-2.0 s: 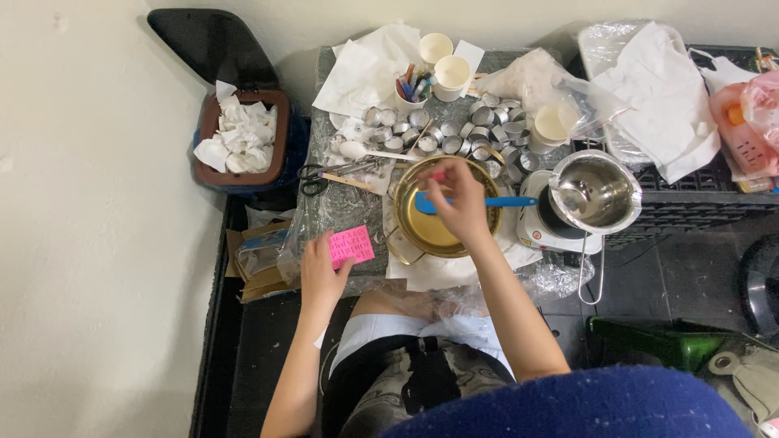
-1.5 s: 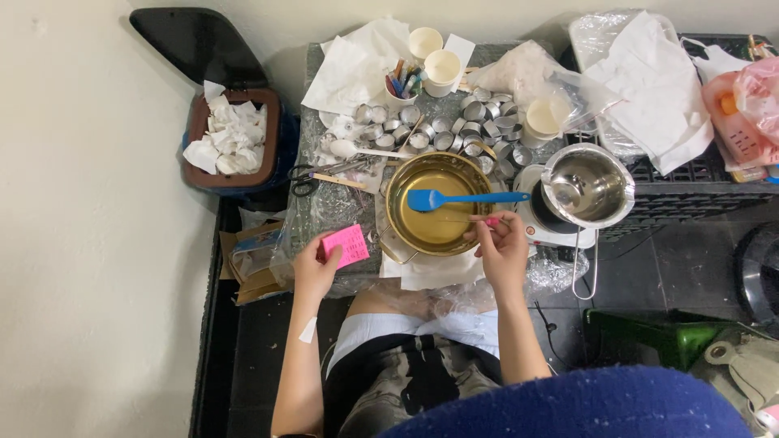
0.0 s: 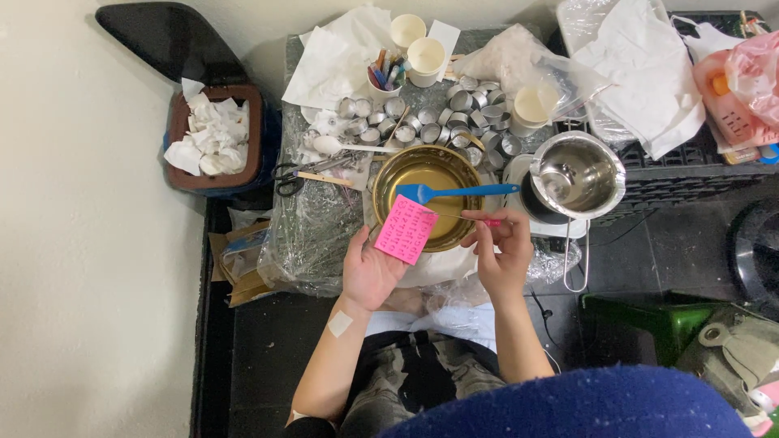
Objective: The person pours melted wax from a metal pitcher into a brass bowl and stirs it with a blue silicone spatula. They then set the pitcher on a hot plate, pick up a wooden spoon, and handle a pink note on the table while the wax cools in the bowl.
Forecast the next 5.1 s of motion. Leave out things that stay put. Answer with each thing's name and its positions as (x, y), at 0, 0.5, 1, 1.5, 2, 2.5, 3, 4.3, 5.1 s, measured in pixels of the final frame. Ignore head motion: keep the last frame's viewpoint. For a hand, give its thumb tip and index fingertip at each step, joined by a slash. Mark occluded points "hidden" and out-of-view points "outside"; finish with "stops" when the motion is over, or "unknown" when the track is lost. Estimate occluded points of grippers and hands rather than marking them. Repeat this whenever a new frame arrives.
pink silicone mold: (405, 229) (409, 233) (409, 235) (413, 238) (413, 238) (312, 235) (337, 226) (323, 233) (323, 233)
thin metal pick with pink end: (464, 218) (461, 221) (465, 221) (464, 229) (484, 220) (423, 226) (378, 211) hidden (316, 186)
long white spoon: (354, 147) (354, 147) (354, 147) (354, 147) (354, 147) (354, 147) (354, 147) (338, 149) (421, 217)
left hand: (362, 226)/(404, 215) (368, 232)/(405, 219) (368, 236)/(404, 218) (376, 241)/(409, 229) (381, 243)/(409, 229) (278, 240)/(305, 224) (321, 221)/(323, 207) (319, 190)/(319, 181) (390, 210)/(382, 187)
right hand: (482, 222)/(492, 217) (476, 227)/(489, 224) (484, 225)/(494, 222) (484, 236)/(499, 235) (506, 232)/(521, 227) (421, 225)/(430, 220) (371, 215)/(379, 208) (362, 149)/(364, 146) (450, 234)/(446, 226)

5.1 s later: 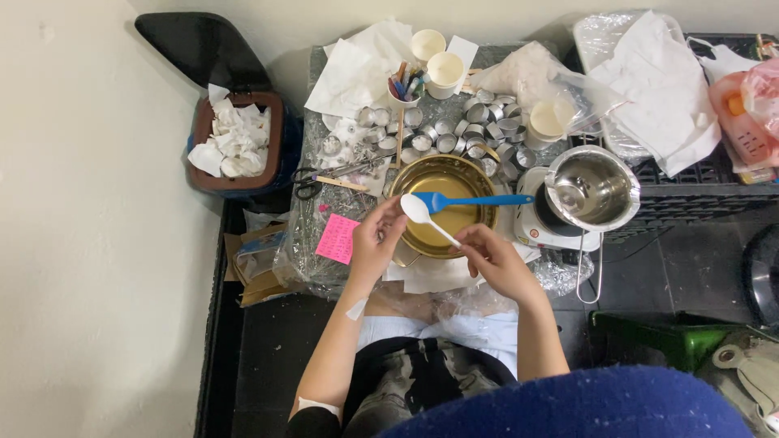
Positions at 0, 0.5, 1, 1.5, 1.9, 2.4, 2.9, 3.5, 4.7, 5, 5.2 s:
long white spoon: (438, 227) (471, 237) (468, 249) (453, 241) (422, 228) (406, 226) (400, 223) (390, 218) (387, 216) stops
left hand: (407, 220)/(400, 198) (412, 215)/(408, 214) (363, 256)/(327, 221) (365, 257)/(334, 225) (370, 257)/(333, 227) (327, 238)/(312, 227) (328, 245)/(324, 244) stops
right hand: (464, 246)/(461, 238) (489, 271)/(483, 246) (492, 248)/(482, 256) (485, 236)/(477, 237) (447, 228)/(453, 230) (432, 223)/(436, 225) (421, 220)/(426, 219) (404, 220)/(413, 214) (401, 210)/(407, 210) (400, 211)/(407, 210) (396, 215)/(404, 212)

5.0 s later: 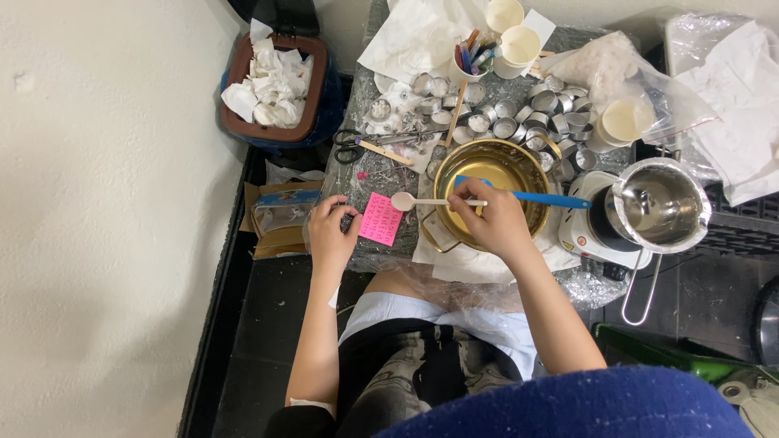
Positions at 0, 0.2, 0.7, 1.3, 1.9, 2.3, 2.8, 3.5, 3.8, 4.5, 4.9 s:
thin metal pick with pink end: (371, 162) (371, 162) (371, 162) (371, 162) (361, 189) (352, 212) (356, 216) (364, 213) (372, 213) stops
long white spoon: (438, 202) (436, 202) (435, 204) (447, 202) (530, 220) (519, 230) (494, 214) (442, 207) (445, 208) stops
left hand: (359, 217)/(353, 216) (359, 217)/(354, 216) (362, 223)/(357, 223) (364, 223)/(357, 223) (367, 182)/(364, 177) (349, 214)/(348, 210) (354, 218)/(354, 214) (354, 218)/(353, 213) (362, 221)/(361, 216) (367, 218)/(366, 209) (368, 215)/(367, 208)
right hand: (451, 200)/(457, 200) (447, 203)/(455, 202) (446, 205)/(455, 204) (461, 203)/(466, 203) (567, 218)/(560, 225) (551, 226)/(544, 231) (534, 210)/(528, 213) (457, 205)/(459, 205) (462, 206)/(463, 207) stops

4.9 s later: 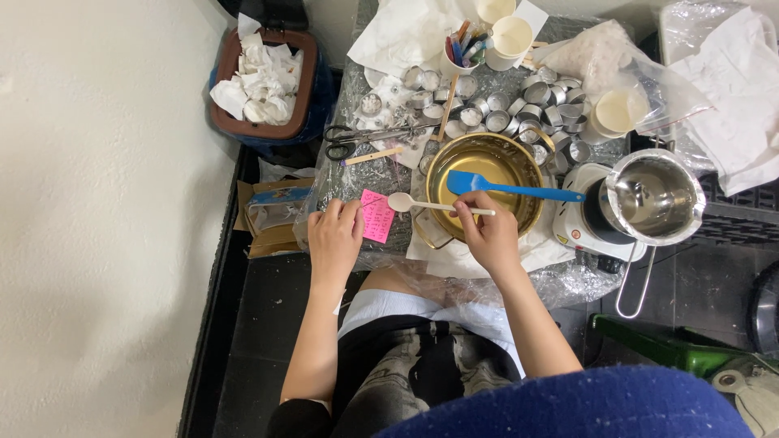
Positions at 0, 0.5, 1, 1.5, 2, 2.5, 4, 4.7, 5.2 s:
long white spoon: (441, 207) (440, 207) (454, 205) (514, 213) (508, 215) (459, 203) stops
right hand: (458, 202)/(458, 204) (458, 202)/(459, 205) (475, 204)/(473, 205) (543, 210)/(536, 215) (546, 213)/(536, 218) (490, 196)/(483, 200) (477, 190)/(473, 194) stops

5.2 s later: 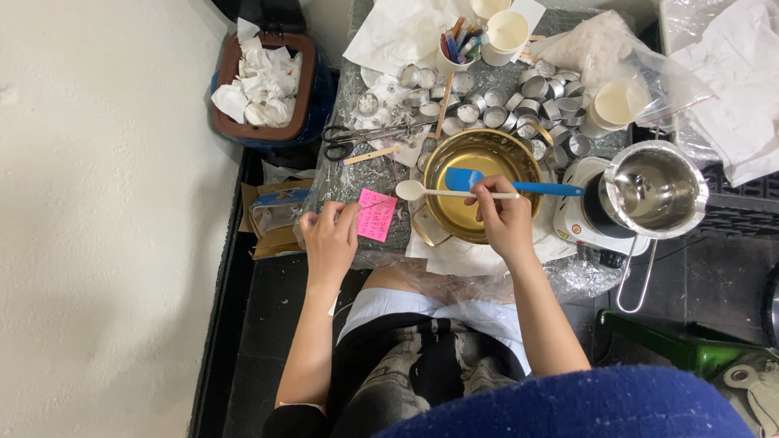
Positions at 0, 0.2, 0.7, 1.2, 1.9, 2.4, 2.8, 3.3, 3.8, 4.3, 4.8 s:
long white spoon: (456, 193) (454, 193) (455, 194) (456, 196) (455, 197) (455, 196) (458, 196) (510, 204) (500, 212) (505, 209) (451, 211)
right hand: (479, 187)/(476, 191) (477, 188)/(474, 191) (478, 188)/(475, 192) (478, 189)/(474, 193) (477, 189)/(474, 194) (477, 190)/(474, 194) (480, 191)/(476, 194) (544, 200)/(532, 206) (528, 204)/(518, 212) (543, 206)/(531, 212) (481, 204)/(472, 209)

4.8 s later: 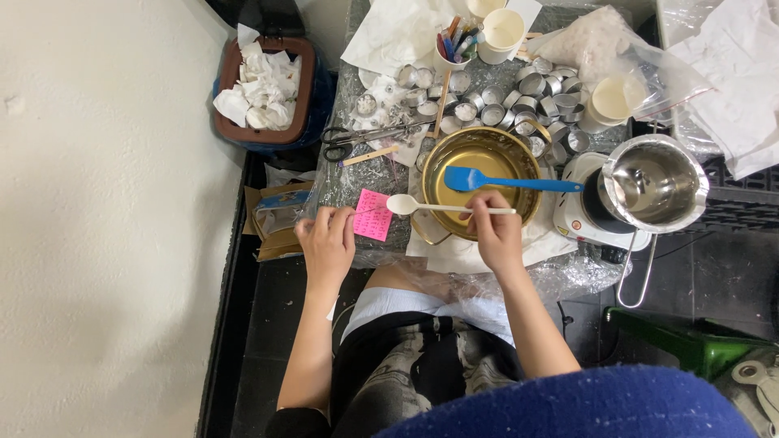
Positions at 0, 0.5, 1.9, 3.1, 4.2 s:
thin metal pick with pink end: (365, 211) (362, 214) (364, 213) (359, 209) (346, 209)
long white spoon: (450, 208) (429, 210) (513, 211) (516, 211) (505, 211)
left hand: (352, 219)/(352, 212) (349, 220)/(348, 213) (353, 222)/(353, 216) (348, 215)/(348, 210) (338, 214)/(336, 210)
right hand: (480, 200)/(471, 206) (440, 206)/(444, 207) (549, 207)/(539, 212) stops

